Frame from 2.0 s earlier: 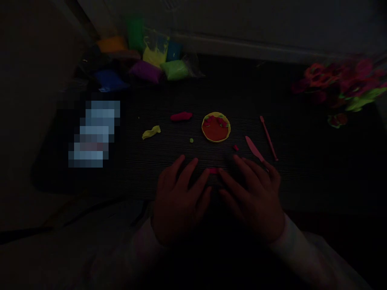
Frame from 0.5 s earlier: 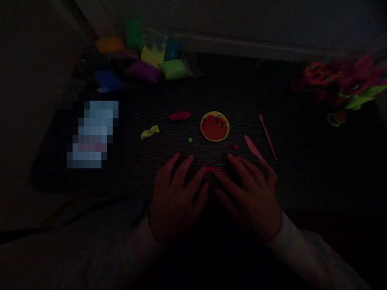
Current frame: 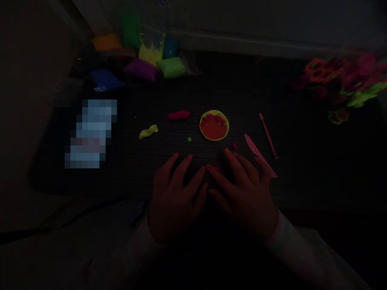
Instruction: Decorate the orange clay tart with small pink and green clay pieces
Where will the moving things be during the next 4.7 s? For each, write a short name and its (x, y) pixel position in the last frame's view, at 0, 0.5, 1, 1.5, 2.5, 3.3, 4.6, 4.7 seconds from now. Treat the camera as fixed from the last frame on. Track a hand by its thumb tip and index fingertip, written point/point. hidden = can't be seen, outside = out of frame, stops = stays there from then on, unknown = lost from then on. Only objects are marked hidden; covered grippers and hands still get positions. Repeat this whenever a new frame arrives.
left hand: (201, 186)/(203, 170) (204, 187)/(205, 169) (206, 187)/(207, 169) (201, 181)/(202, 165) (201, 176)/(206, 170) (211, 184)/(215, 169) (206, 188)/(211, 172) (206, 188)/(211, 172)
right hand: (210, 190)/(207, 169) (216, 189)/(215, 171) (214, 188)/(212, 170) (214, 189)/(211, 170) (216, 189)/(211, 177) (221, 185)/(217, 170) (217, 187)/(214, 170) (216, 188)/(213, 171)

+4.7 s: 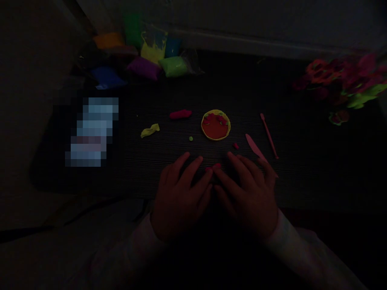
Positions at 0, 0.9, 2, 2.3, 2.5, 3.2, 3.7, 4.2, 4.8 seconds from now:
pink plastic clay knife: (261, 155) (261, 155) (261, 155) (261, 155) (261, 155) (261, 155) (261, 155) (260, 158) (233, 169)
left hand: (207, 187)/(212, 172) (207, 176)/(209, 162) (208, 179)/(211, 163) (209, 178)/(210, 164) (209, 178)/(211, 164) (206, 169)/(205, 158) (208, 166)/(207, 161) (217, 164)/(216, 159) (205, 168)/(210, 157)
right hand: (217, 187)/(214, 170) (262, 168)/(268, 158) (216, 181)/(212, 160) (219, 180)/(214, 158) (218, 179)/(216, 158) (220, 170)/(216, 154) (236, 166)/(237, 151) (264, 164)/(265, 165) (243, 178)/(240, 176)

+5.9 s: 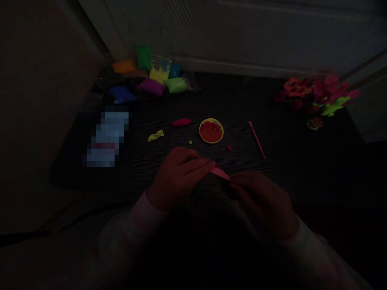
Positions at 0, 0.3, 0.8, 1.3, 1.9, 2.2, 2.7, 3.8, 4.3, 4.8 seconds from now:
small pink clay strip: (212, 168) (212, 168) (212, 168) (212, 168) hidden hidden hidden (218, 165) (214, 169) (205, 163)
pink plastic clay knife: (225, 176) (223, 165) (220, 169) (222, 168) (222, 168) (221, 169) (218, 168) (228, 170) (226, 175) (225, 164)
left hand: (205, 172)/(217, 166) (202, 164)/(211, 157) (166, 150)/(165, 140) (131, 133)/(114, 129) (198, 173)/(206, 160) (201, 177)/(212, 166) (206, 180)/(211, 169) (209, 169)/(207, 151) (207, 167)/(207, 161) (200, 166)/(202, 163)
right hand: (235, 189)/(230, 183) (236, 177)/(225, 167) (236, 181)/(223, 170) (235, 183)/(223, 172) (235, 182)/(222, 171) (233, 182)/(221, 172) (225, 183)/(216, 171) (233, 173)/(228, 175) (230, 181)/(223, 176) (231, 174)/(226, 167)

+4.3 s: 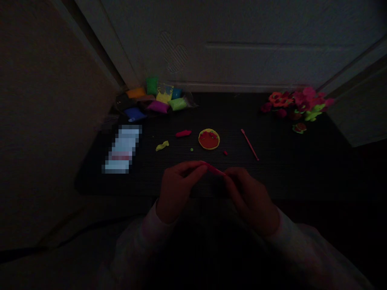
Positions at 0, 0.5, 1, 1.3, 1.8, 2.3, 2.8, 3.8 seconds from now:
small pink clay strip: (212, 169) (205, 166) (203, 169) (203, 169) (203, 169) (202, 167) (197, 164) (198, 166)
pink plastic clay knife: (222, 173) (221, 165) (216, 170) (208, 174) (207, 175) (213, 182) (207, 166) (206, 171)
left hand: (206, 167)/(206, 163) (201, 168)/(202, 166) (200, 184)/(200, 177) (196, 185)/(202, 174) (200, 186)/(204, 175) (199, 177)/(203, 166) (189, 172)/(195, 163) (191, 171)/(193, 160)
right hand: (226, 179)/(221, 176) (227, 173)/(223, 168) (228, 182)/(216, 169) (222, 186)/(208, 174) (222, 184)/(208, 175) (229, 187)/(216, 186) (213, 164)/(212, 166) (210, 169)/(212, 170)

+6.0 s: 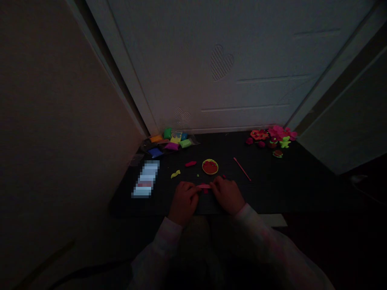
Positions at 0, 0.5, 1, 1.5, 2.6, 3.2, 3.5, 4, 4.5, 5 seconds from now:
pink plastic clay knife: (207, 186) (208, 187) (210, 191) (242, 179) (241, 183) stops
left hand: (195, 193)/(202, 190) (203, 191)/(205, 184) (197, 189)/(201, 182) (202, 194)/(204, 190) (199, 194)/(206, 190) (196, 193)/(203, 185) stops

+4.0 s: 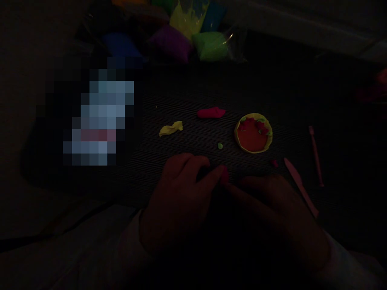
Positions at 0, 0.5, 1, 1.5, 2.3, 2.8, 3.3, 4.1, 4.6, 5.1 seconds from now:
left hand: (206, 182)/(223, 170) (209, 183)/(224, 170) (208, 183)/(224, 170) (211, 187)/(226, 176) (213, 187)/(225, 178) (212, 186)/(225, 173) (213, 188)/(225, 174) (208, 183)/(221, 167) (209, 183)/(220, 168) (209, 181)/(220, 164)
right hand: (244, 202)/(225, 187) (241, 200)/(225, 183) (243, 206)/(224, 190) (243, 206)/(226, 192) (243, 207)/(224, 191) (244, 202)/(224, 186) (245, 205)/(226, 187) (240, 199)/(224, 179) (242, 202)/(228, 184) (235, 196)/(224, 174)

